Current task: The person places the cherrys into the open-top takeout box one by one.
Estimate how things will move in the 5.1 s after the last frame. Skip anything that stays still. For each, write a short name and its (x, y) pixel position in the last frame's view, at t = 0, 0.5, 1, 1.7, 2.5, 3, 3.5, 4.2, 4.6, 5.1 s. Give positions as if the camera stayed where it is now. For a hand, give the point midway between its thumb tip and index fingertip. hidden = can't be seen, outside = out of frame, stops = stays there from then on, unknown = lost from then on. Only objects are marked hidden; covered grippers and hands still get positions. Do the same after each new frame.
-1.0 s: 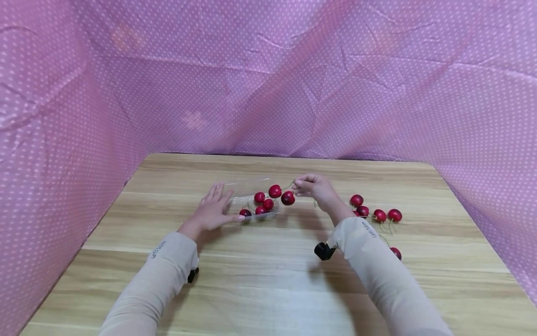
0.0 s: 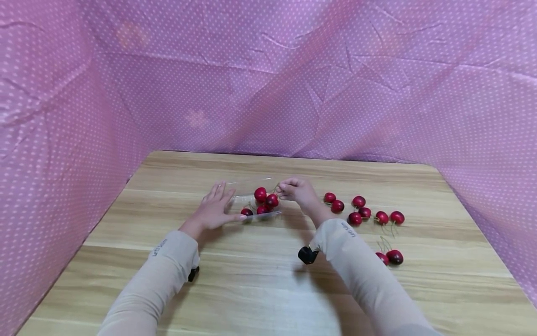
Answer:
pair of red cherries: (267, 198) (261, 198) (256, 198) (256, 200) (257, 198) (257, 194) stops
right hand: (275, 186) (269, 188) (263, 188) (262, 190) (261, 191) (265, 187) (272, 186) (286, 191) (299, 195) (321, 200)

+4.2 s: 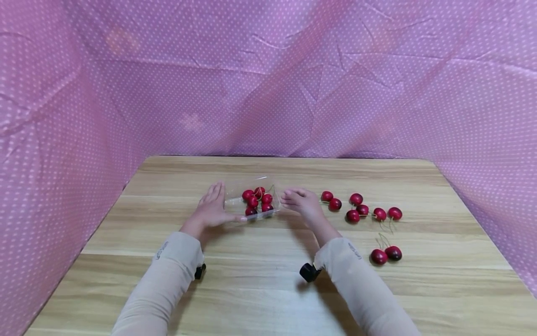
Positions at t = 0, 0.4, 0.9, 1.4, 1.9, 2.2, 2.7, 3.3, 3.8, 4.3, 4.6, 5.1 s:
pair of red cherries: (386, 255) (386, 255) (386, 255) (386, 255) (386, 255) (386, 255) (386, 255) (386, 255) (386, 255) (384, 257) (382, 258) (374, 254)
right hand: (282, 191) (295, 195) (317, 200) (346, 203) (367, 211) (377, 215) (382, 221) (380, 228) (381, 231) (374, 236) stops

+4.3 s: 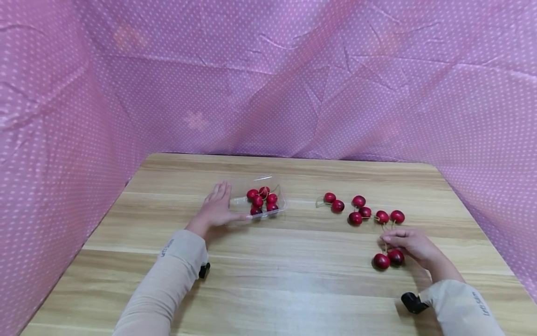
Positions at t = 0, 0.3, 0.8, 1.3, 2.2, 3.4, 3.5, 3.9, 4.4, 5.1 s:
pair of red cherries: (388, 259) (386, 260) (379, 256) (373, 252) (357, 238) (317, 219) (314, 219) (305, 217) (297, 210) (283, 201)
right hand: (377, 238) (380, 238) (380, 236) (376, 232) (360, 218) (321, 198) (318, 198) (308, 196) (301, 191) (286, 183)

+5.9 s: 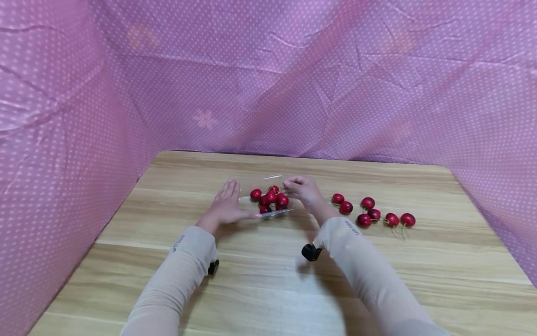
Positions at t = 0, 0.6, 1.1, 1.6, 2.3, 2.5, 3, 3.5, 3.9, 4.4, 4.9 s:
pair of red cherries: (276, 199) (270, 202) (269, 202) (268, 204) (259, 208) stops
right hand: (280, 183) (272, 186) (272, 188) (274, 187) (284, 184) (286, 184) (295, 184) (306, 185) (313, 190) (315, 199) (320, 207)

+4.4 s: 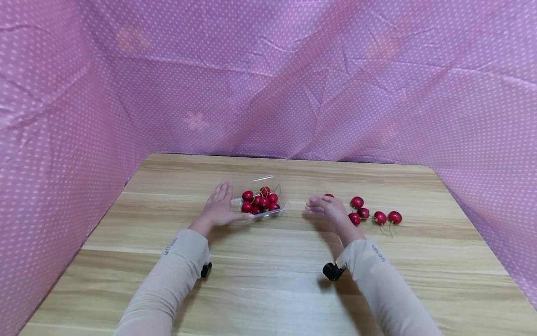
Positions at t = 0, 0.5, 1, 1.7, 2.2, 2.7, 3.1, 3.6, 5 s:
pair of red cherries: (331, 199) (331, 199) (331, 199) (331, 199) (331, 199) (335, 202) (334, 201) (331, 198) (316, 187)
right hand: (307, 199) (311, 207) (314, 208) (315, 205) (317, 204) (317, 201) (316, 201) (314, 200) (301, 194)

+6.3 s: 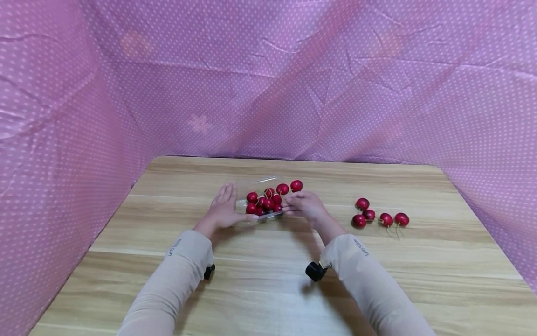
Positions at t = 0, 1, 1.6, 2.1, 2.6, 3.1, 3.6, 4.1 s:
pair of red cherries: (289, 188) (274, 187) (270, 184) (270, 184) (267, 188) stops
right hand: (281, 199) (266, 197) (263, 193) (263, 192) (262, 192) (264, 193) (267, 193) (268, 196)

